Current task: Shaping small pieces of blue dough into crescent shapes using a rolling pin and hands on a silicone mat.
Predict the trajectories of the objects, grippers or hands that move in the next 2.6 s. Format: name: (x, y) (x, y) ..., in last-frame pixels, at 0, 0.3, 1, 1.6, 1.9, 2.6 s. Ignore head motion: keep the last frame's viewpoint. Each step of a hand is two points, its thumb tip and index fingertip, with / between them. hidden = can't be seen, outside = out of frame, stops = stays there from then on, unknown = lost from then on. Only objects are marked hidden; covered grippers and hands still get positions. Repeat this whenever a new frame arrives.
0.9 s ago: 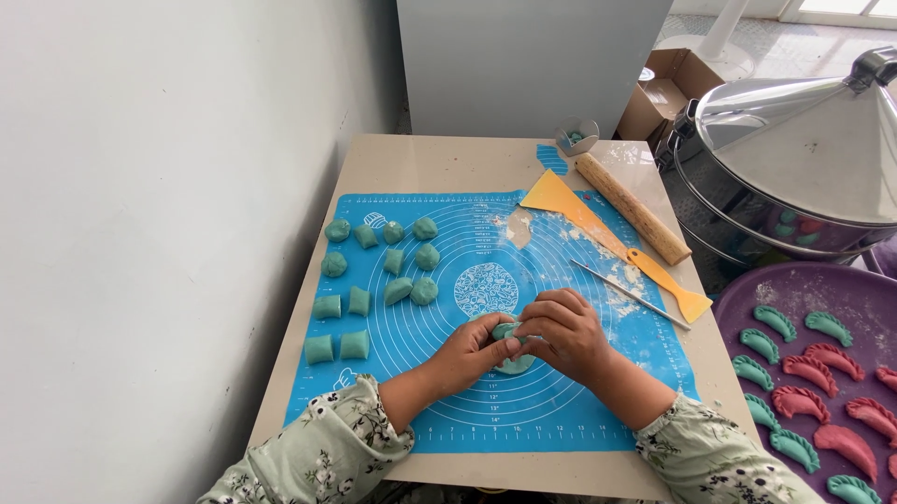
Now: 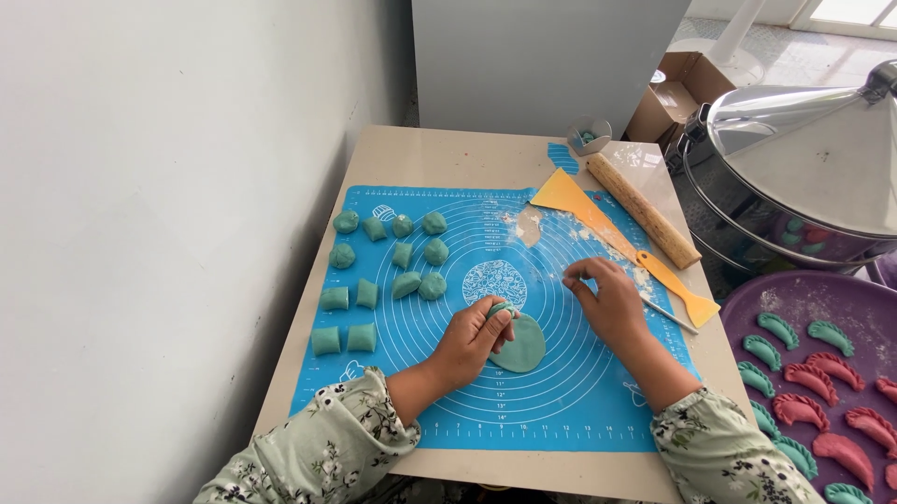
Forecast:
small blue-green dough piece: (502, 312) (504, 312) (517, 327) (514, 322) stops
left hand: (503, 309)/(517, 322) (504, 309)/(523, 318) (526, 329)/(536, 310) (516, 323)/(528, 321) stops
right hand: (568, 277)/(567, 275) (554, 280)/(551, 266) (527, 326)/(521, 321) (519, 328)/(513, 311) (523, 324)/(514, 313) (521, 325)/(512, 303)

